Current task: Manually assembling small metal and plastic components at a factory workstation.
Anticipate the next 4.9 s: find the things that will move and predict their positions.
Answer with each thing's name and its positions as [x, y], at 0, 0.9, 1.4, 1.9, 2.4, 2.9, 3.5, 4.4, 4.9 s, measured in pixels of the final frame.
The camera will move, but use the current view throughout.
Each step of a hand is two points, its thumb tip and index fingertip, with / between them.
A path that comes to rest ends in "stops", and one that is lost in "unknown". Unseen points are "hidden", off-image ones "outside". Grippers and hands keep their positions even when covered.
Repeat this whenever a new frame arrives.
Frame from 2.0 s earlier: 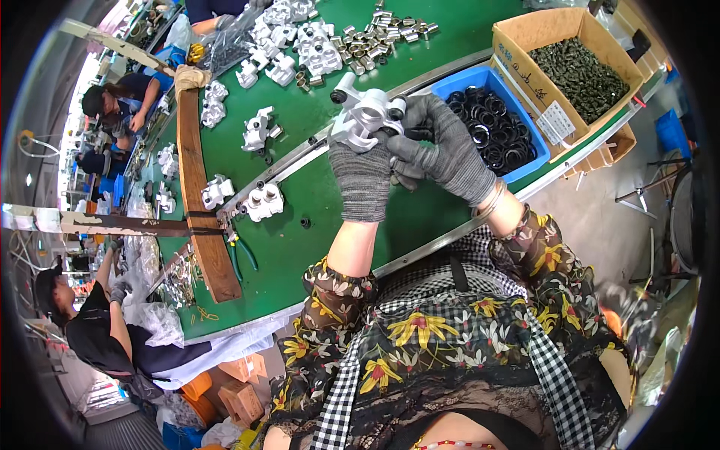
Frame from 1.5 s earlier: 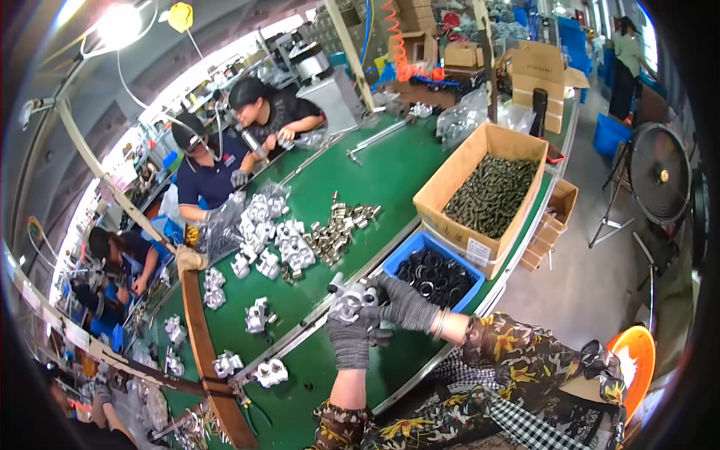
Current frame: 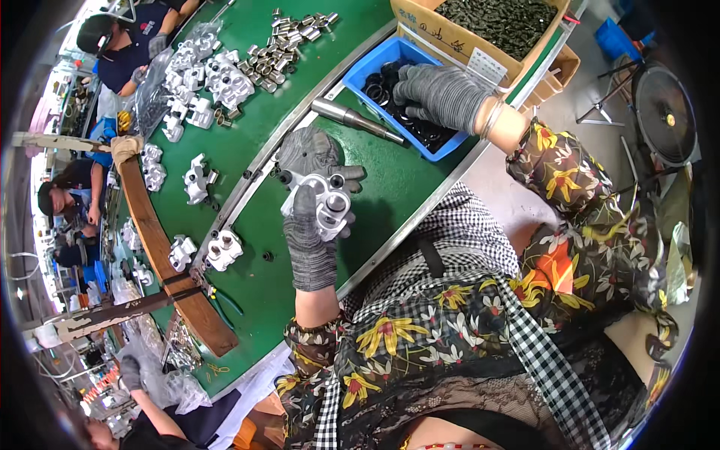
silver cast brake caliper body: [321, 205] [330, 189] [302, 165] [295, 160] [304, 162] [315, 163] [336, 200] [313, 169] [316, 165]
left hand: [299, 183]/[328, 180] [312, 174]/[335, 158] [323, 160]/[309, 140] [311, 160]/[294, 144] [317, 163]/[296, 144] [333, 171]/[308, 151] [367, 207]/[315, 166] [341, 172]/[309, 151] [353, 170]/[302, 148]
right hand: [408, 105]/[403, 96] [423, 80]/[419, 70] [325, 175]/[327, 158] [324, 173]/[315, 158] [319, 167]/[323, 143] [338, 163]/[327, 137] [339, 177]/[313, 165] [278, 75]/[270, 68] [280, 88]/[282, 74]

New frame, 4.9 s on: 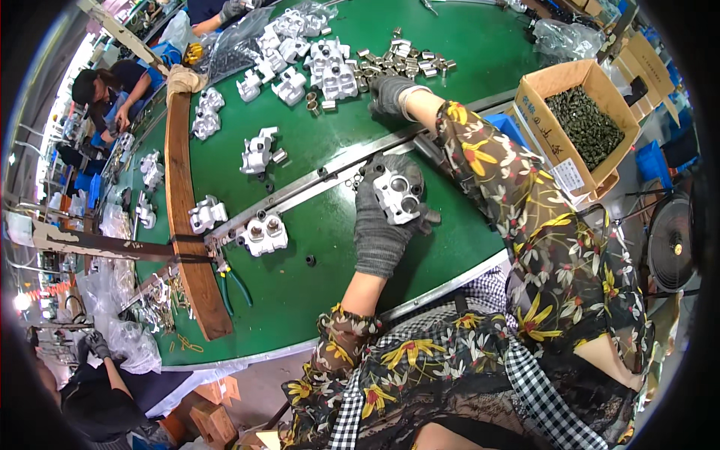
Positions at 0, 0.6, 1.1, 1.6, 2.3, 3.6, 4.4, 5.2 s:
silver cast brake caliper body: [396, 195] [376, 180] [375, 185] [378, 182] [376, 162] [369, 173] [353, 181] [369, 191]
tapered steel punch tool: [434, 156] [434, 156] [434, 156] [434, 156] [432, 126] hidden [429, 185] [429, 185]
small shiny metal piston cup: hidden hidden [380, 171] [379, 171] [376, 151] hidden hidden hidden
small shiny metal piston cup: hidden hidden hidden [385, 192] [384, 168] hidden hidden hidden
left hand: [428, 212]/[388, 175] [362, 171]/[380, 163] [402, 188]/[391, 167] [399, 196]/[378, 161] [354, 154]/[382, 146] [410, 176]/[404, 157] [362, 191]/[350, 174] [384, 197]/[360, 183]
right hand: [371, 108]/[375, 96] [400, 156]/[396, 147] [423, 198]/[415, 194] [398, 159]/[393, 160] [429, 27]/[421, 54] [390, 121]/[385, 143] [460, 124]/[458, 111] [553, 123]/[552, 110]

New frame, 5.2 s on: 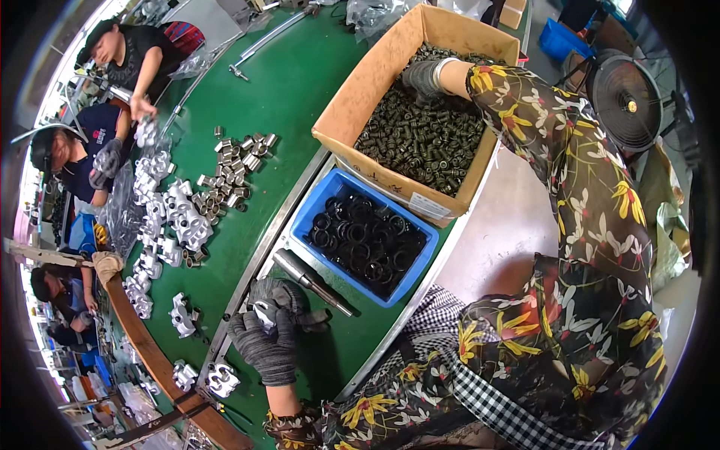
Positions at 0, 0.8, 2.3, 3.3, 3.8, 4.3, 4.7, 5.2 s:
silver cast brake caliper body: [266, 316] [267, 315] [250, 378] [236, 380] [227, 373] [214, 362] [132, 398] [128, 359]
left hand: [281, 313]/[255, 314] [280, 314]/[254, 314] [245, 372]/[238, 352] [242, 375]/[226, 356] [244, 373]/[224, 363] [237, 361]/[216, 359] [133, 391]/[130, 392] [145, 317]/[135, 321]
right hand: [424, 103]/[417, 88] [423, 105]/[418, 87] [265, 352]/[248, 346] [248, 333]/[256, 323] [253, 352]/[250, 336] [235, 325]/[261, 339] [336, 366]/[342, 360] [346, 357]/[355, 353]

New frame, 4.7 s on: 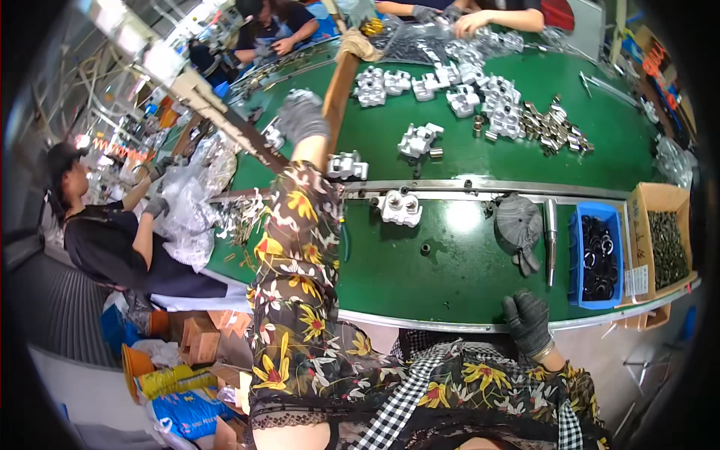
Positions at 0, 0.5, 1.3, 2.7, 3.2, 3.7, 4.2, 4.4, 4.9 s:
silver cast brake caliper body: [302, 101] [345, 90] hidden hidden hidden hidden hidden hidden hidden
silver cast brake caliper body: [420, 139] [420, 139] [545, 234] [522, 243] [525, 236] [529, 219] [511, 201] [536, 215] [529, 205]
left hand: [309, 101]/[304, 99] [406, 98]/[392, 89] [555, 248]/[568, 209] [553, 231]/[559, 235] [553, 224]/[560, 229] [549, 226]/[551, 210] [520, 221]/[519, 217] [536, 218]/[535, 213] [537, 212]/[531, 198]
right hand: [506, 302]/[514, 305] [513, 307]/[521, 312] [547, 248]/[561, 221] [610, 249]/[610, 246] [622, 246]/[625, 240] [550, 234]/[558, 229] [531, 225]/[539, 212] [549, 224]/[552, 218] [538, 211]/[546, 203]

